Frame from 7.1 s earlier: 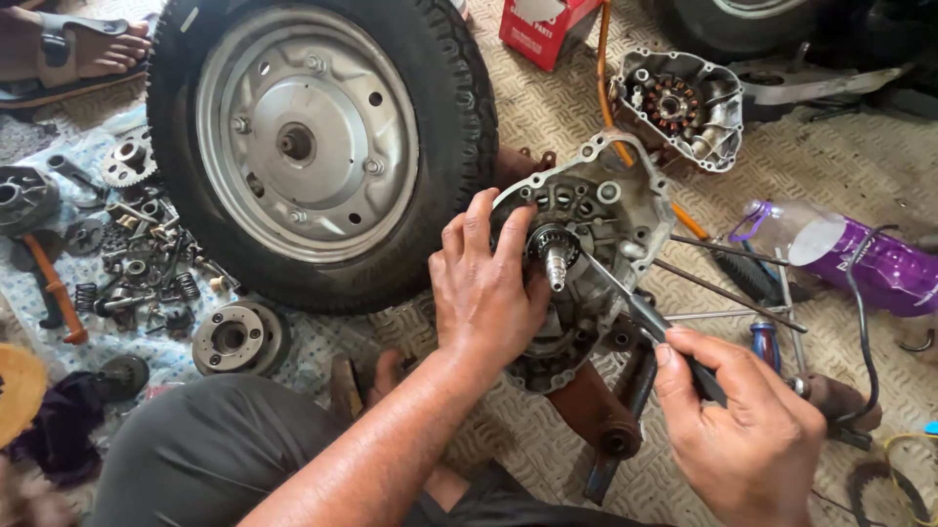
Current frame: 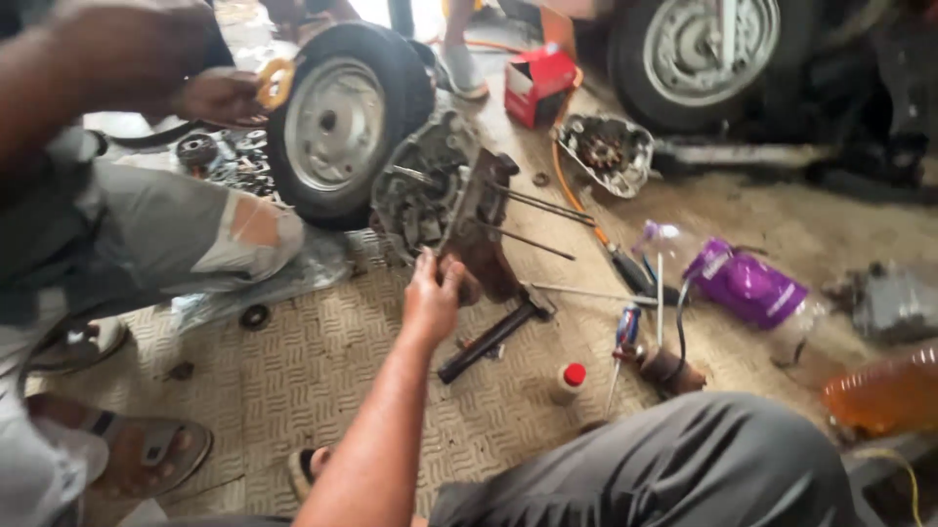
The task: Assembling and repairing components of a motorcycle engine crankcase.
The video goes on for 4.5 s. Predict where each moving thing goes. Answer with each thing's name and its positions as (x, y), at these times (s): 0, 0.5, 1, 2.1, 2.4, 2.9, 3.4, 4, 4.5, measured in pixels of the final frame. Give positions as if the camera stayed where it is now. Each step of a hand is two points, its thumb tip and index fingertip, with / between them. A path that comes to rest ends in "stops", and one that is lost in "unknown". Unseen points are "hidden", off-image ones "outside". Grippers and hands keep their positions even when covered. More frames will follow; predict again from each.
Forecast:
metal engine crankcase with studs: (440, 205) (440, 204) (434, 203) (454, 195) (473, 189) (450, 180) (450, 195) stops
hammer with dark handle: (495, 335) (495, 335) (495, 335) (541, 323) (501, 319) (396, 299) hidden hidden hidden
T-handle socket wrench: (604, 294) (604, 294) (604, 294) (604, 294) (604, 294) (604, 294) (604, 294) (622, 301) (651, 302)
left hand: (460, 265)/(428, 247) (457, 281)/(435, 269) (460, 284)/(441, 272) (467, 293)/(451, 272) (464, 290)/(449, 270) (461, 283)/(450, 265) (467, 289)/(452, 270) (466, 294)/(430, 280) (455, 297)/(439, 282)

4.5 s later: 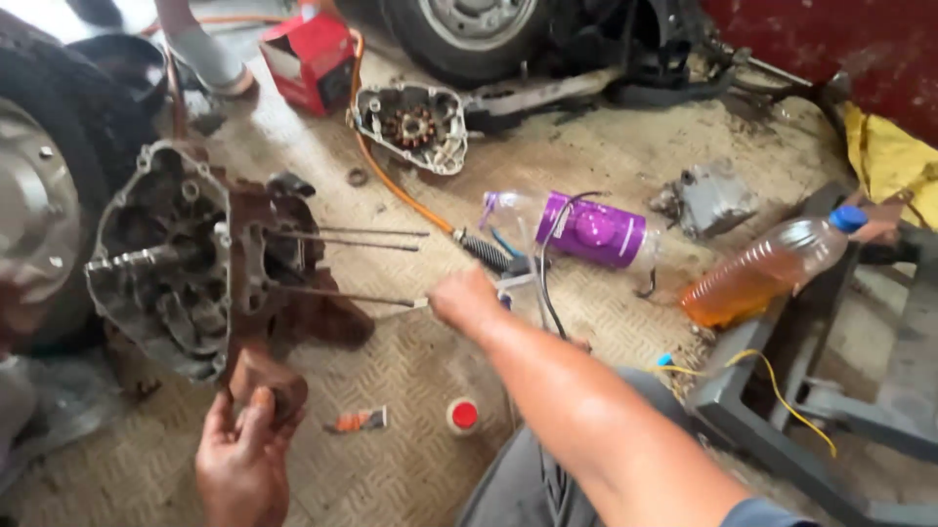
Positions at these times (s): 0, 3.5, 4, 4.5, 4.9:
metal engine crankcase with studs: (198, 266) hidden hidden (136, 299) (190, 292)
T-handle socket wrench: (491, 288) hidden hidden outside outside
long silver bolt: hidden hidden outside outside (227, 483)
right hand: (448, 297)/(450, 300) outside outside unknown

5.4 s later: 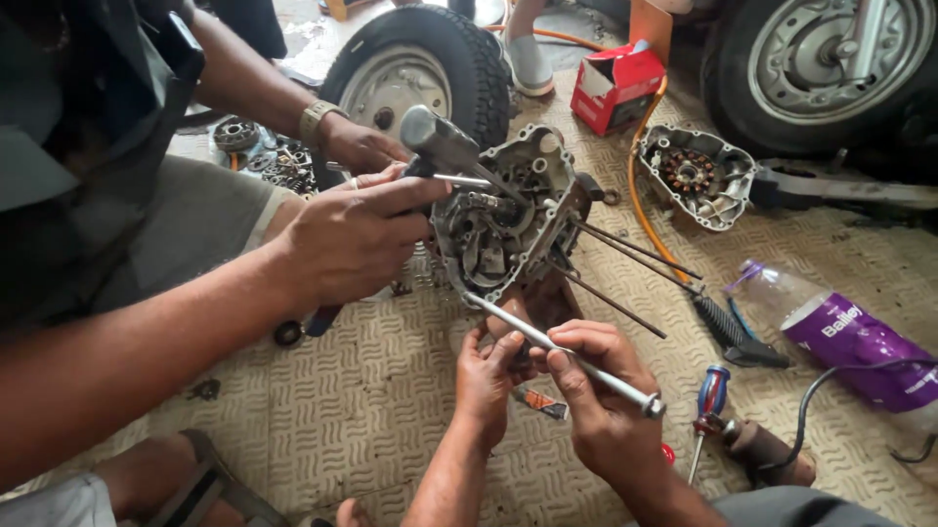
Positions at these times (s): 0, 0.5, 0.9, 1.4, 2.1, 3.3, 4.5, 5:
long silver bolt: (561, 353) (560, 357) (558, 360) (549, 361) (537, 370) (641, 395) hidden (458, 416)
left hand: (515, 334)/(490, 322) (514, 338)/(496, 322) (517, 338)/(498, 322) (523, 349)/(492, 324) (531, 350)/(493, 318) (533, 339)/(504, 322) (543, 343)/(506, 322) (541, 338)/(536, 327)
right hand: (557, 359)/(558, 340) (552, 363)/(554, 344) (547, 367)/(550, 348) (535, 370)/(539, 349) (524, 379)/(526, 356) (646, 401)/(637, 387) unknown

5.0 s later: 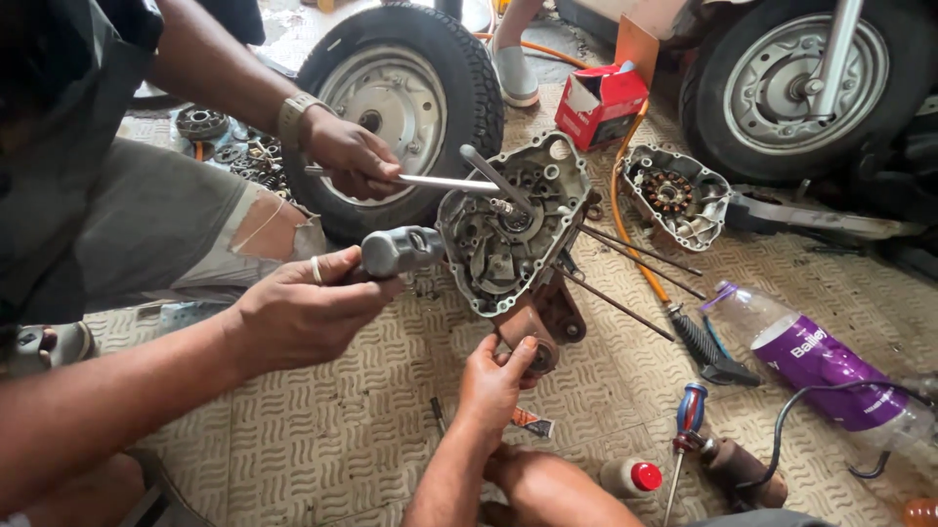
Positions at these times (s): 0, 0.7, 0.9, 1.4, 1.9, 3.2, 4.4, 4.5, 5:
metal engine crankcase with studs: (516, 227) (529, 230) (532, 232) (525, 228) (524, 228) (552, 237) (544, 223) stops
left hand: (532, 340)/(524, 330) (538, 344)/(531, 335) (541, 345)/(534, 336) (536, 347)/(535, 338) (548, 360)/(549, 342) (541, 348)/(545, 341) stops

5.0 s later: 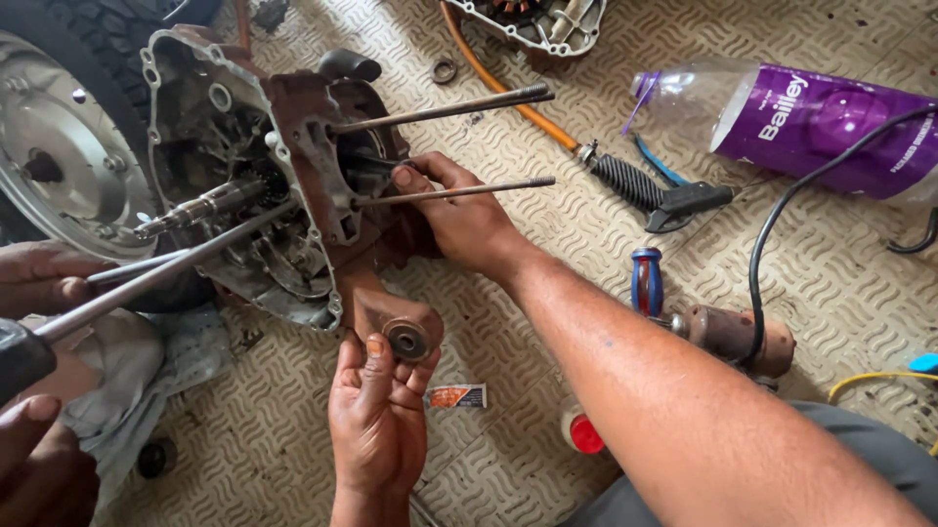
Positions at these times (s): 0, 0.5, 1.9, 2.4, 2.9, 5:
metal engine crankcase with studs: (264, 183) (261, 184) (269, 196) (280, 208) (277, 212) (323, 198)
left hand: (374, 346)/(373, 326) (375, 350)/(367, 331) (361, 353)/(357, 328) (353, 367)/(347, 336) (353, 370)/(338, 336) (418, 277)/(414, 247)
right hand: (399, 171)/(391, 184) (394, 181)/(393, 195) (405, 183)/(417, 229) (412, 183)/(433, 238) (418, 187)/(434, 236) (453, 168)/(483, 193)

